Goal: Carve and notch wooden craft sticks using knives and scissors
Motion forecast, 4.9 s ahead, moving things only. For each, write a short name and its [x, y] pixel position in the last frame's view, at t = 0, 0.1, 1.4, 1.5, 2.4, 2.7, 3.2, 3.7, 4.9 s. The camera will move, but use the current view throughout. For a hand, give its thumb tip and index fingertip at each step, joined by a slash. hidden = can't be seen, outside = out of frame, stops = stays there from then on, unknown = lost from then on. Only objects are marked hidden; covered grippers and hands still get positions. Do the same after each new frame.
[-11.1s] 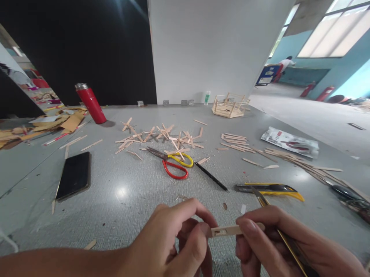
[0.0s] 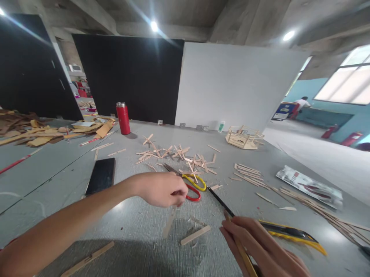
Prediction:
slotted wooden craft stick: [170, 222] [162, 221] [164, 218] stops
plain wooden craft stick: [195, 235] [195, 235] [195, 235] [195, 235] [209, 237] [203, 236] [201, 240] [204, 244] [204, 244]
slim yellow craft knife: hidden [236, 254] hidden hidden [241, 214] stops
black pen: [220, 201] [220, 201] [220, 201] [223, 203] [254, 228] [246, 242] [240, 242] [238, 239] [254, 229]
left hand: [181, 201]/[176, 211] [175, 208]/[171, 214] [205, 268]/[203, 251] [201, 268]/[201, 253] [207, 271]/[205, 254] [202, 263]/[204, 251] [206, 270]/[205, 256] outside/[209, 276] outside/[208, 274]

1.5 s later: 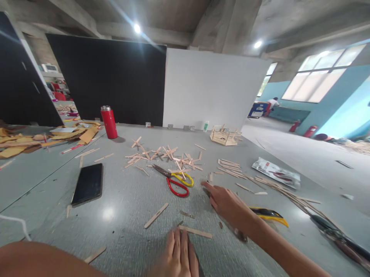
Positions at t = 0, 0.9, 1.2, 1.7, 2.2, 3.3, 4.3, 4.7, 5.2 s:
black pen: [208, 194] [230, 209] [225, 223] [221, 224] [219, 222] [230, 210] [220, 221] [221, 222] [229, 202]
left hand: [191, 254]/[191, 241] [196, 255]/[194, 241] [192, 249]/[193, 238] [195, 254]/[194, 242] [202, 274]/[198, 260] [197, 275]/[197, 258] [203, 265]/[192, 244] [200, 260]/[192, 242] unknown

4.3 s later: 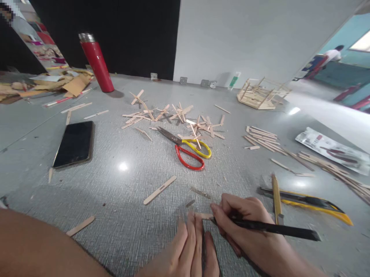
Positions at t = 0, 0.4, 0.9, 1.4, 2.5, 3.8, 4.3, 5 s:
black pen: [271, 228] [270, 227] [309, 208] [284, 220] [265, 221] [268, 223] [266, 219] [264, 216]
right hand: [206, 209]/[231, 232] [207, 211]/[229, 231] [235, 185]/[253, 212] [216, 198]/[236, 221] [207, 206]/[228, 229] [209, 204]/[232, 230] stops

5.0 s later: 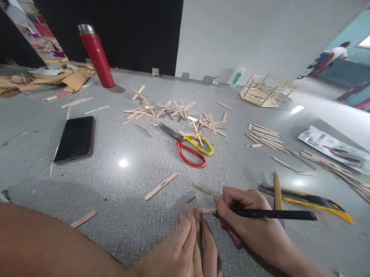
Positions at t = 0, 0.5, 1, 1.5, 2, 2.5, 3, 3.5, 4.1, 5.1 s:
black pen: [266, 214] [260, 211] [263, 214] [268, 215] [256, 210] [259, 216] [255, 210] [257, 212] [256, 212] [281, 199]
left hand: [223, 255]/[210, 223] [224, 256]/[211, 223] [223, 254]/[209, 224] [224, 257]/[209, 224] [225, 258]/[209, 224] [225, 259]/[210, 224] [227, 261]/[212, 226] [225, 258]/[210, 224] stops
right hand: [209, 201]/[232, 224] [206, 198]/[225, 222] [209, 197]/[230, 221] [209, 197]/[227, 220] [206, 194]/[223, 218] [208, 197]/[228, 221] [204, 195]/[222, 218] [205, 197]/[226, 219] [205, 196]/[226, 219] [226, 176]/[240, 203]

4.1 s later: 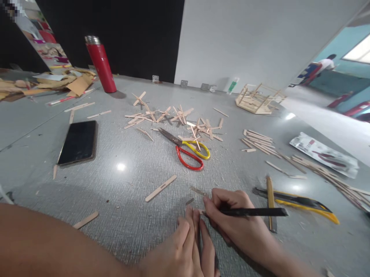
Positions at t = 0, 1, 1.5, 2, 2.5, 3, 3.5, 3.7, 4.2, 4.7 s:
plain wooden craft stick: [203, 212] [207, 212] [205, 213] [205, 213] [207, 213] [209, 199] [210, 195] [210, 194] [210, 200] [213, 208]
black pen: [249, 212] [269, 199] [268, 199] [270, 200] [271, 202] [268, 198] [268, 197] [264, 199] [238, 188] [214, 150]
right hand: [202, 197]/[222, 219] [222, 178]/[235, 204] [221, 179]/[234, 203] [222, 180]/[234, 204] [223, 180]/[234, 203] [224, 174]/[230, 196] [227, 171]/[223, 184] [222, 173]/[219, 181] [230, 175]/[230, 164] [274, 174]/[274, 172]

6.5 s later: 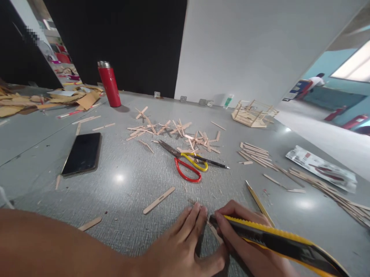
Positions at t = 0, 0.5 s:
large yellow and black utility knife: [279, 223] [275, 236]
left hand: outside/[228, 246] [206, 254]/[223, 238]

